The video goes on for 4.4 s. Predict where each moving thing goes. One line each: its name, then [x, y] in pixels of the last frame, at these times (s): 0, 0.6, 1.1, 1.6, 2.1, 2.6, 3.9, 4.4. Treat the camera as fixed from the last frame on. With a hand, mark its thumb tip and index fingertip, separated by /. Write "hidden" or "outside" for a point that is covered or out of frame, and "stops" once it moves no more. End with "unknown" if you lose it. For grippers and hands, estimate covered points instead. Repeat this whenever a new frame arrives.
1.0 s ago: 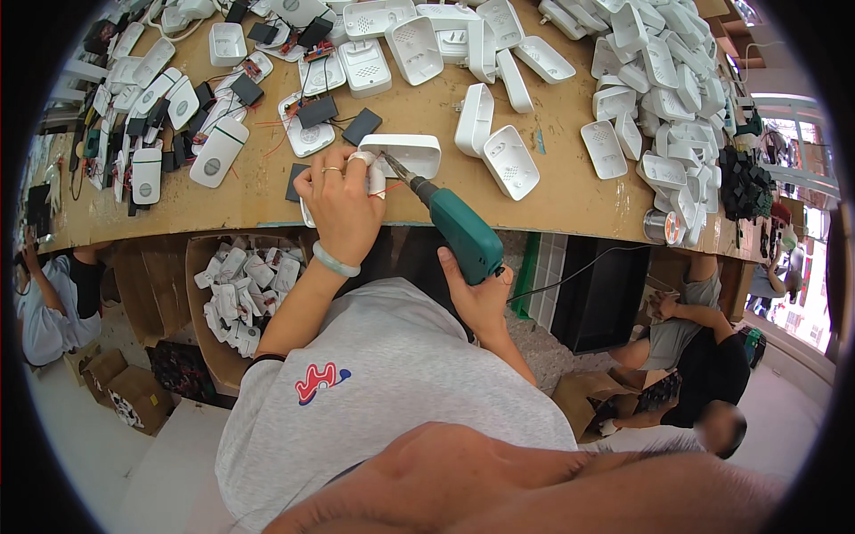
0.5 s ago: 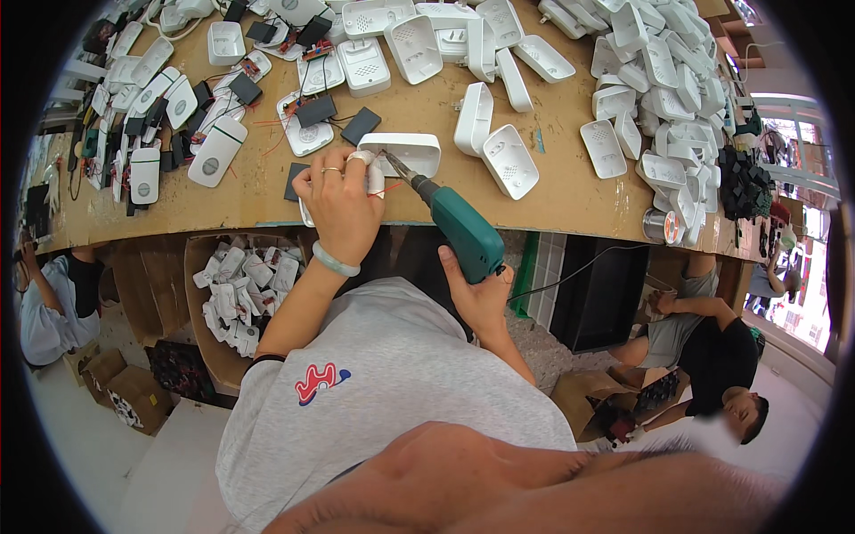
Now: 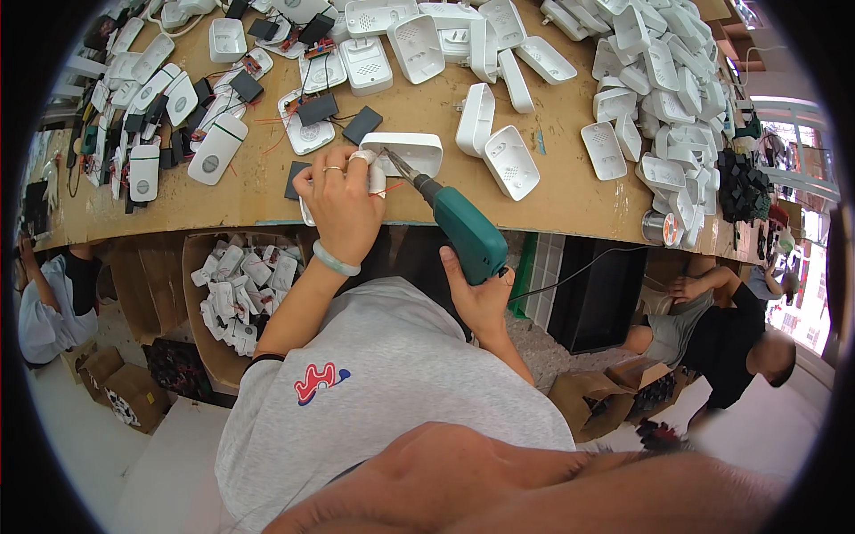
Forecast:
green soldering gun: [465, 230] [467, 229] [464, 228] [463, 228] [466, 228] [466, 227] [471, 237] [481, 235]

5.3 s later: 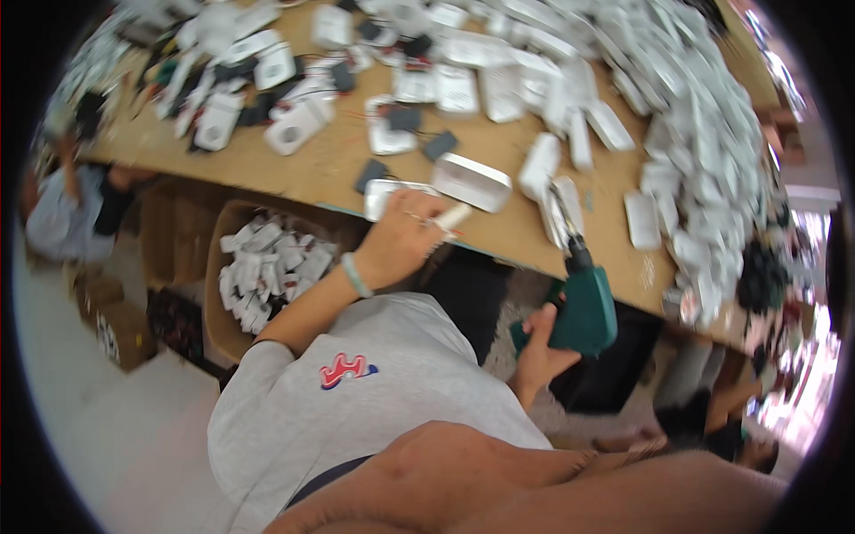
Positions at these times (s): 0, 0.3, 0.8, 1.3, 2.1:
green soldering gun: [585, 304] [570, 313] [519, 290] [517, 275] [516, 271]
left hand: [450, 238]/[456, 217] [444, 217]/[451, 198] [446, 188]/[443, 178] [447, 185]/[448, 177] [444, 191]/[458, 176]
right hand: [550, 304]/[562, 294] [535, 314]/[552, 305] [493, 300]/[506, 296] [491, 284]/[505, 282] [491, 281]/[505, 278]

